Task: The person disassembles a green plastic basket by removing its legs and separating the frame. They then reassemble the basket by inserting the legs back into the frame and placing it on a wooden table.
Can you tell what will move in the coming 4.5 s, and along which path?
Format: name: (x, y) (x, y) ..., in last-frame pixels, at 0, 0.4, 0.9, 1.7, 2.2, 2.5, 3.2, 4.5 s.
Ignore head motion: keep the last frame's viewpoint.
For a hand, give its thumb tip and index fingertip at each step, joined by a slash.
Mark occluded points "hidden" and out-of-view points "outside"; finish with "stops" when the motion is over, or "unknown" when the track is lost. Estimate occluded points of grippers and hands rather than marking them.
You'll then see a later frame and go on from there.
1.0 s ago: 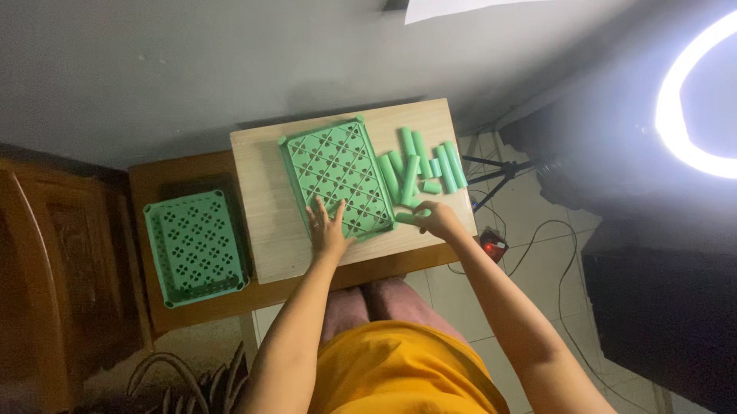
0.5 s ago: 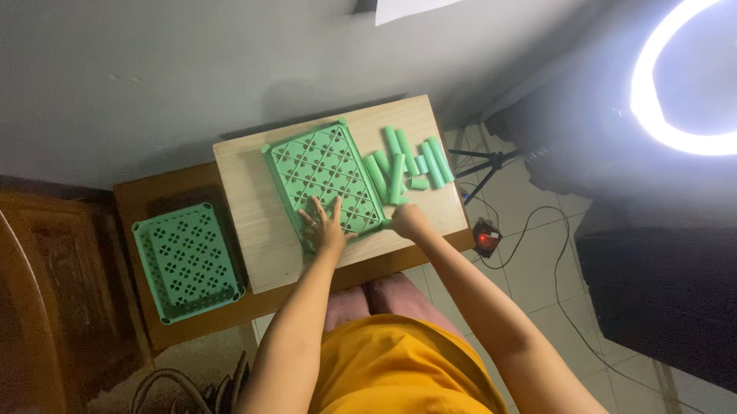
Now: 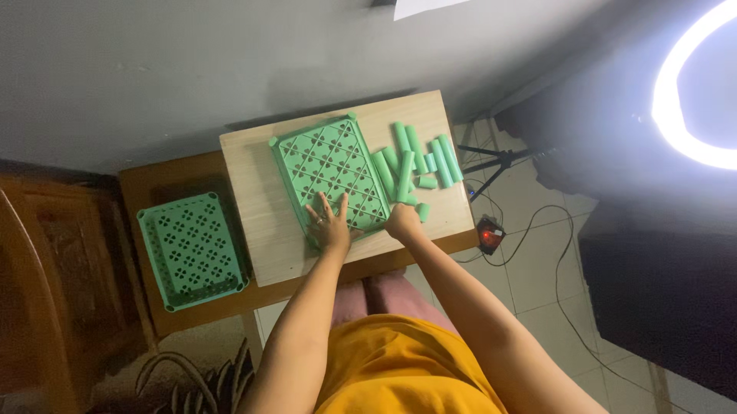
green plastic tube leg: (404, 176) (404, 176) (414, 158) (350, 120) stops
green plastic tube leg: (416, 149) (416, 149) (416, 149) hidden hidden hidden (411, 144) (288, 150)
left hand: (362, 233)/(345, 194) (355, 235)/(346, 194) (358, 243)/(344, 204) (356, 202)/(338, 154) (356, 202)/(339, 155) (357, 203)/(340, 156) (359, 201)/(340, 154) (334, 206)/(288, 188)
right hand: (391, 223)/(398, 222) (402, 197)/(409, 207) (402, 175)/(417, 176) (360, 121)/(364, 121) (357, 125)/(359, 122) (359, 126)/(357, 126) (394, 160)/(403, 157) (284, 139)/(289, 137)

